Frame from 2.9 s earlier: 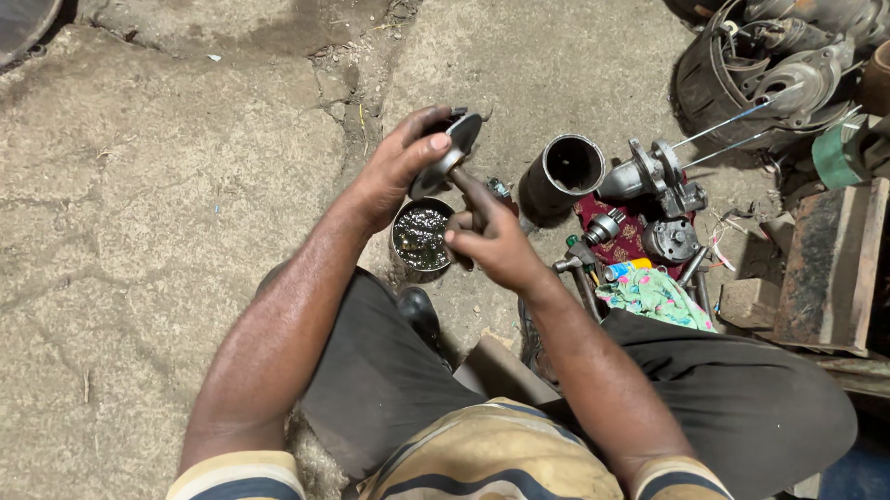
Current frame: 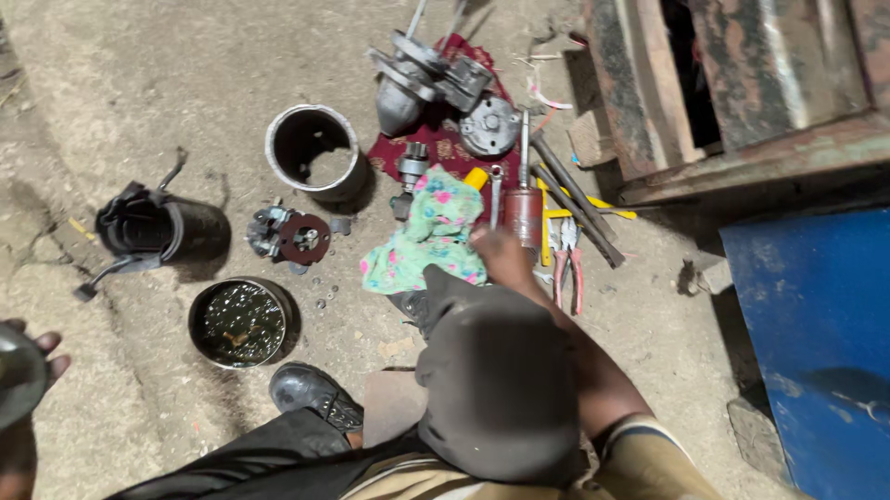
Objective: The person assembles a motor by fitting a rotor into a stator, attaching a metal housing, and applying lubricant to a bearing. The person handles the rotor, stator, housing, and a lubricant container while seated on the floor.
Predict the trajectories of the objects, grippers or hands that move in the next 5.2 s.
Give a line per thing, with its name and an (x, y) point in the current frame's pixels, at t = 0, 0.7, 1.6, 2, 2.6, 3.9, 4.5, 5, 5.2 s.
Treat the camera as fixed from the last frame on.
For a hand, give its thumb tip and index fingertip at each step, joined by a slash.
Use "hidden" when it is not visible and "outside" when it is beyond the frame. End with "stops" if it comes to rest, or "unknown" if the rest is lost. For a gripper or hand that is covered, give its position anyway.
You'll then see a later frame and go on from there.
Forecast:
round metal end plate: (17, 375) (14, 371) (204, 243) (231, 245) (339, 272) (355, 175) (331, 158) (278, 143) (228, 142)
red rotor with steel shaft: (521, 215) (519, 222) (427, 290) (397, 301) (394, 308) (399, 224) (387, 199) (358, 186) (308, 188)
green floral cloth: (428, 236) (428, 236) (428, 236) (428, 236) (428, 236) (428, 236) (371, 280) (258, 194) (237, 196)
hollow cylindrical metal housing: (316, 156) (316, 156) (316, 156) (316, 156) (316, 156) (306, 165) (259, 198) stops
left hand: outside/(5, 326) outside (174, 214)/(229, 201) (267, 249)/(233, 232) (336, 333)/(355, 224) (337, 211)/(338, 211) (440, 273)/(443, 251) (322, 212)/(295, 185) (293, 212)/(266, 191)
right hand: (477, 241)/(481, 235) (503, 227)/(527, 202) (442, 284)/(396, 245) (408, 307)/(367, 285) (412, 286)/(370, 296) (447, 205)/(400, 206) (443, 180)/(415, 169) (441, 153)/(406, 143) (374, 161)/(355, 137)

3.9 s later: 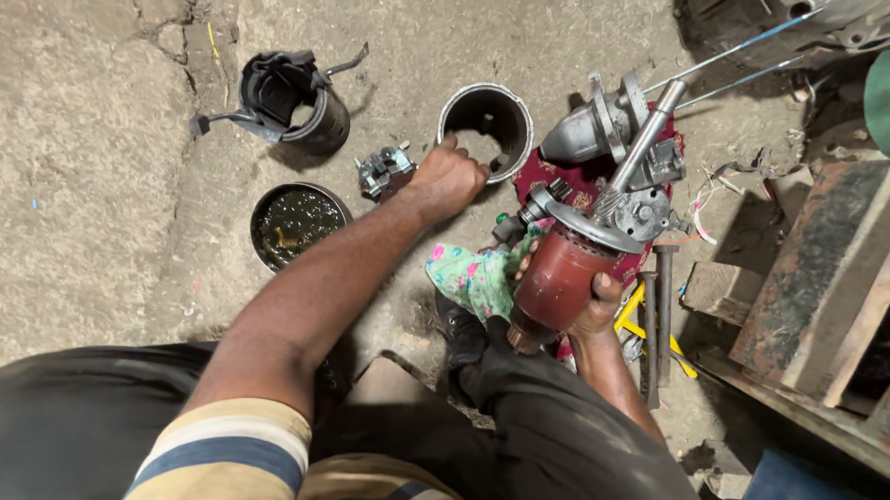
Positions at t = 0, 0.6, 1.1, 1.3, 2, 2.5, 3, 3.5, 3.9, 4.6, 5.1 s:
round metal end plate: (587, 222) (607, 204) (613, 178) (560, 137) (425, 104) (404, 110) (391, 117) (419, 126) (379, 111) stops
red rotor with steel shaft: (563, 275) (576, 248) (581, 230) (540, 200) (450, 129) (428, 129) (416, 132) (469, 140) (436, 125) stops
green floral cloth: (480, 276) (474, 279) (502, 172) (472, 153) (434, 151) (441, 156) (439, 144) (437, 132) stops
steel pinion drive gear: (545, 199) (545, 199) hidden hidden hidden hidden hidden hidden (522, 180) (546, 149) (568, 156)
hollow cylindrical metal housing: (485, 133) (432, 127) stops
left hand: (467, 183)/(467, 184) (512, 301)/(528, 284) (472, 188)/(466, 146) (441, 164)/(432, 128) (423, 154)/(412, 138) (434, 166)/(421, 159) (443, 172)/(424, 158) (379, 209)/(376, 196) (344, 206)/(343, 196) (146, 240)/(133, 212) (76, 297)/(71, 273)
right hand: (600, 277)/(541, 233) (613, 253)/(580, 212) (640, 235)/(599, 190) (576, 196)/(560, 151) (448, 169)/(479, 85) (442, 165)/(463, 72) (450, 169)/(452, 58) (544, 161)/(563, 112) (534, 186)/(570, 178) (543, 155)/(569, 151) (511, 132)/(535, 108)

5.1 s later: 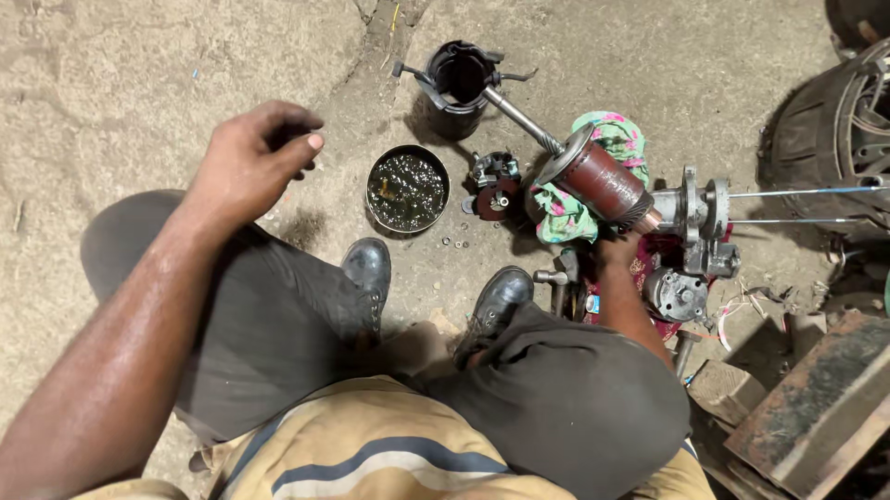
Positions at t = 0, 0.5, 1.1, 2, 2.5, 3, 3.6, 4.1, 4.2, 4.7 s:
steel pinion drive gear: (638, 258) (674, 271) (379, 75) (329, 64) (342, 75) (365, 69) (358, 69) (382, 101) (386, 106) (399, 117)
left hand: (313, 145)/(312, 130) (355, 128)/(355, 106) (394, 85)/(377, 34) (340, 28)/(335, 29) (359, 45)/(345, 40) (387, 47)/(359, 31) (348, 17)/(352, 37) (359, 49)/(388, 85) (362, 52)/(391, 88) (380, 67)/(401, 108)
right hand: (599, 219)/(624, 212) (642, 265)/(693, 259) (400, 133)/(422, 22) (429, 192)/(439, 185) (433, 205)/(434, 197) (440, 224)/(443, 233) (440, 203)/(433, 192) (419, 184)/(417, 142) (405, 185)/(417, 156) (364, 179)/(380, 141)

